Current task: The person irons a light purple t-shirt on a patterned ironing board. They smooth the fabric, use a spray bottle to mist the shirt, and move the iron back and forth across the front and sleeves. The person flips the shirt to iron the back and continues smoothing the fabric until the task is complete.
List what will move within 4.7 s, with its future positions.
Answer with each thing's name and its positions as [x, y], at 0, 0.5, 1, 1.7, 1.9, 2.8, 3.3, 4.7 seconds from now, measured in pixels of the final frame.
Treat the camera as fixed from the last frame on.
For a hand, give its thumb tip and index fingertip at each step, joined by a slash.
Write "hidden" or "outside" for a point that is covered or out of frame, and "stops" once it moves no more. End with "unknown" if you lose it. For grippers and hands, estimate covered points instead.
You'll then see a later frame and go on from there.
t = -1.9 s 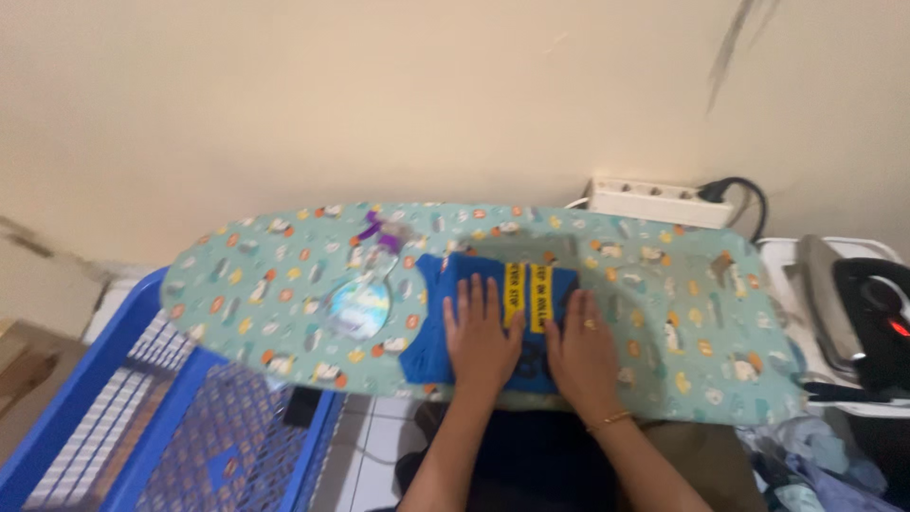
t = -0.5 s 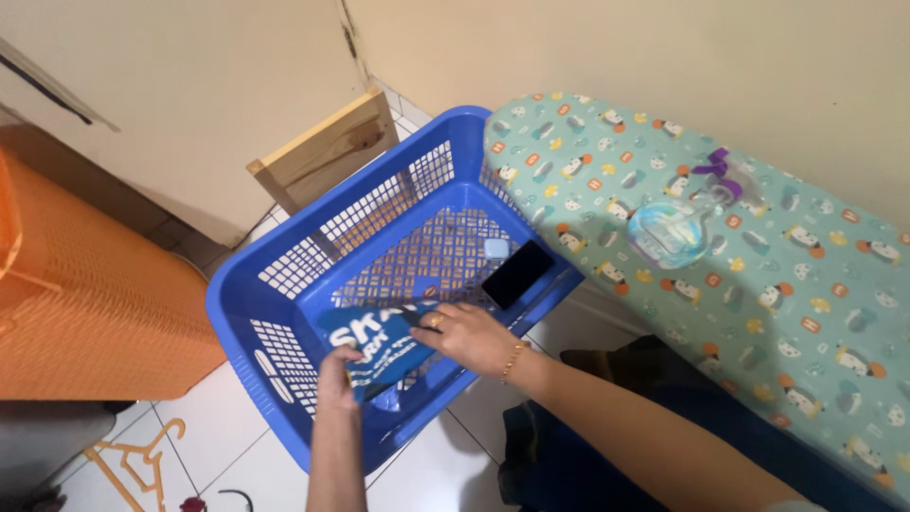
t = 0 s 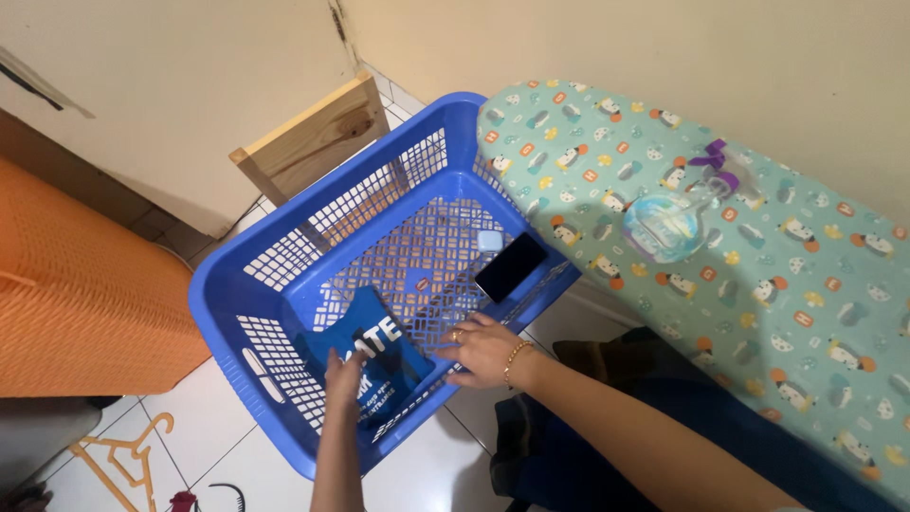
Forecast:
left hand: [364, 354]/[331, 350] [465, 380]/[466, 341] [469, 369]/[471, 332] [841, 411]/[850, 397] outside outside outside outside
right hand: [452, 383]/[439, 354] [497, 344]/[485, 340] [501, 335]/[482, 320] outside outside outside unknown

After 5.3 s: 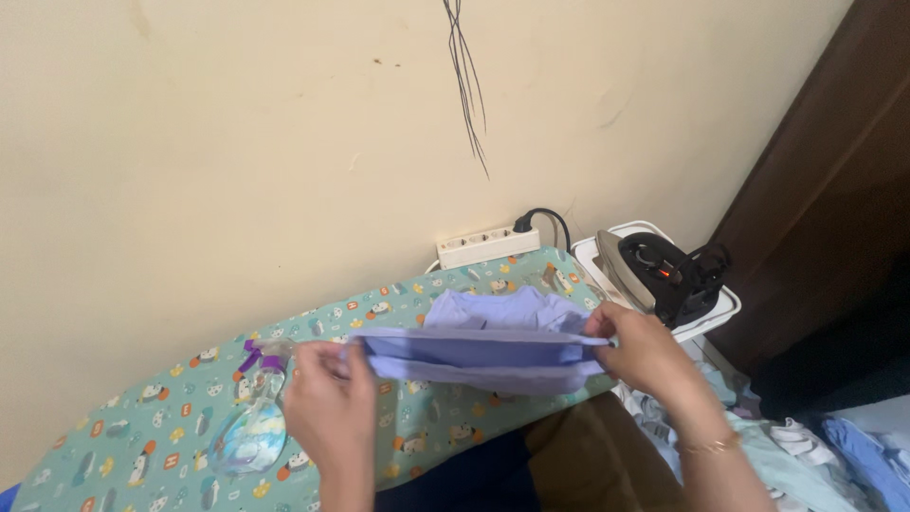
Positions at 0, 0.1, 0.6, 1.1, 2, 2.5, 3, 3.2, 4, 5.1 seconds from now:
light purple t-shirt: [483, 346] [469, 342] [329, 286] [421, 366] [421, 364] [411, 361] [388, 359] [392, 353] [429, 343] [428, 339]
left hand: [357, 341]/[337, 354] [317, 322]/[299, 337] [133, 102]/[123, 102] [455, 367]/[443, 341] [339, 451]/[300, 451] [276, 426]/[289, 422] [241, 400]/[221, 387] [219, 376]/[189, 364] [335, 443]/[333, 430] [425, 393]/[412, 364]
right hand: [591, 352]/[594, 338] [593, 350]/[603, 346] [491, 277]/[505, 257] [537, 372]/[551, 380] [545, 390]/[555, 369] [556, 349]/[550, 351] [568, 307]/[560, 293] [585, 283]/[576, 288] [549, 350]/[554, 334] [456, 369]/[457, 339]

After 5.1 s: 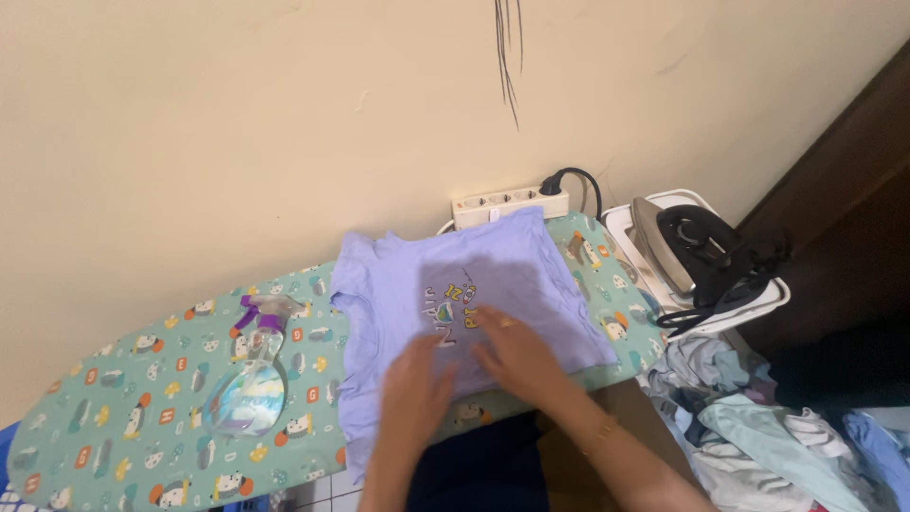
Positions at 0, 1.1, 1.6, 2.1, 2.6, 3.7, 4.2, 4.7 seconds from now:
clear spray bottle with purple trigger: [250, 381] [323, 364] [544, 438] [649, 461] [697, 476] [291, 357] [269, 389] [269, 389]
black and silver clothes iron: [694, 250] [694, 250] [694, 250] [694, 250] [694, 250] [685, 251] [574, 300] [528, 338]
left hand: [451, 370]/[438, 337] [351, 384]/[295, 364] [493, 421]/[471, 390] [430, 409]/[415, 386] [417, 398]/[405, 372] [327, 384]/[267, 356] [455, 429]/[440, 412] [427, 433]/[430, 432]
right hand: [485, 344]/[486, 312] [477, 329]/[481, 287] [512, 338]/[497, 310] [598, 370]/[586, 340] [629, 378]/[622, 344] [672, 229]/[712, 214] [545, 307]/[565, 270] [495, 345]/[521, 314]

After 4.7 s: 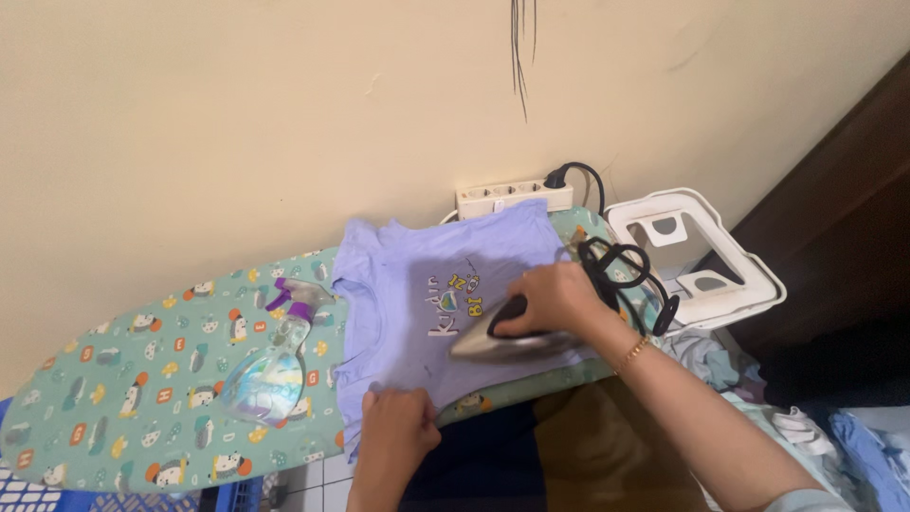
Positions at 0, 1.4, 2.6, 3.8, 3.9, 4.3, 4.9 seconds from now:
black and silver clothes iron: [529, 327] [437, 349] [453, 352] [543, 323] [566, 319] [455, 356] [583, 330]
left hand: [425, 418]/[428, 416] [332, 374]/[322, 363] [351, 417]/[312, 392] [345, 433]/[293, 411] [343, 434]/[296, 410] [342, 435]/[300, 410] [349, 430]/[314, 406]
right hand: [497, 333]/[523, 303] [403, 360]/[431, 332] [418, 364]/[447, 335] [509, 333]/[533, 300] [533, 327]/[558, 294] [422, 370]/[446, 340] [557, 341]/[579, 305]

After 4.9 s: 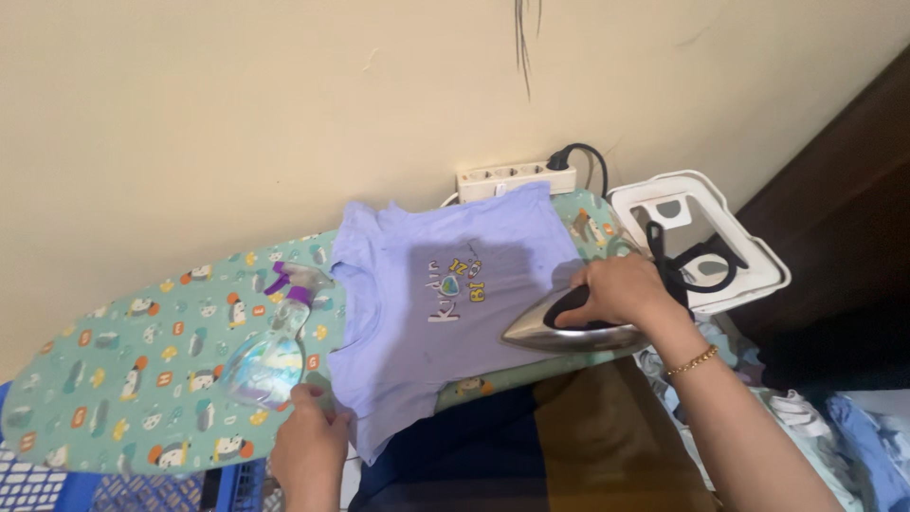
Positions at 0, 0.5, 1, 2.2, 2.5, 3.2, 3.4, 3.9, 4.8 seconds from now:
black and silver clothes iron: [586, 316] [551, 299] [551, 305] [554, 268] [564, 341] [522, 333] [516, 354] [507, 352] [601, 326]
left hand: [349, 417]/[313, 394] [439, 346]/[420, 312] [428, 340]/[405, 313] [421, 333]/[398, 307] [449, 405]/[441, 385] [431, 406]/[429, 402] stops
right hand: [559, 327]/[580, 290] [515, 302]/[550, 281] [518, 312]/[545, 287] [523, 264]/[554, 244] [541, 352]/[566, 321] [487, 343]/[516, 316] [484, 366]/[508, 335] [475, 360]/[504, 333] [568, 334]/[599, 304]

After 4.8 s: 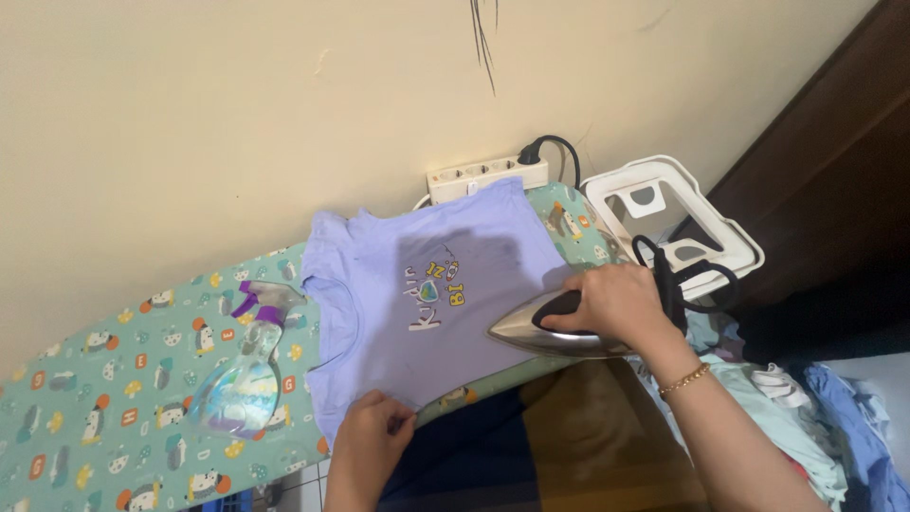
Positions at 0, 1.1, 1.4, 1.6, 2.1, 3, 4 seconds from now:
black and silver clothes iron: [576, 319] [436, 322] [426, 339] [412, 321] [414, 329] [513, 271] [491, 257]
left hand: [409, 419]/[406, 411] [312, 401]/[292, 376] [316, 400]/[299, 374] [318, 399]/[299, 374] [318, 399]/[293, 377] [352, 304]/[330, 293] [346, 308]/[326, 295]
right hand: [543, 329]/[572, 296] [392, 319]/[428, 306] [385, 336]/[420, 318] [370, 316]/[403, 306] [375, 329]/[409, 315] [473, 265]/[511, 248] [456, 258]/[488, 237]

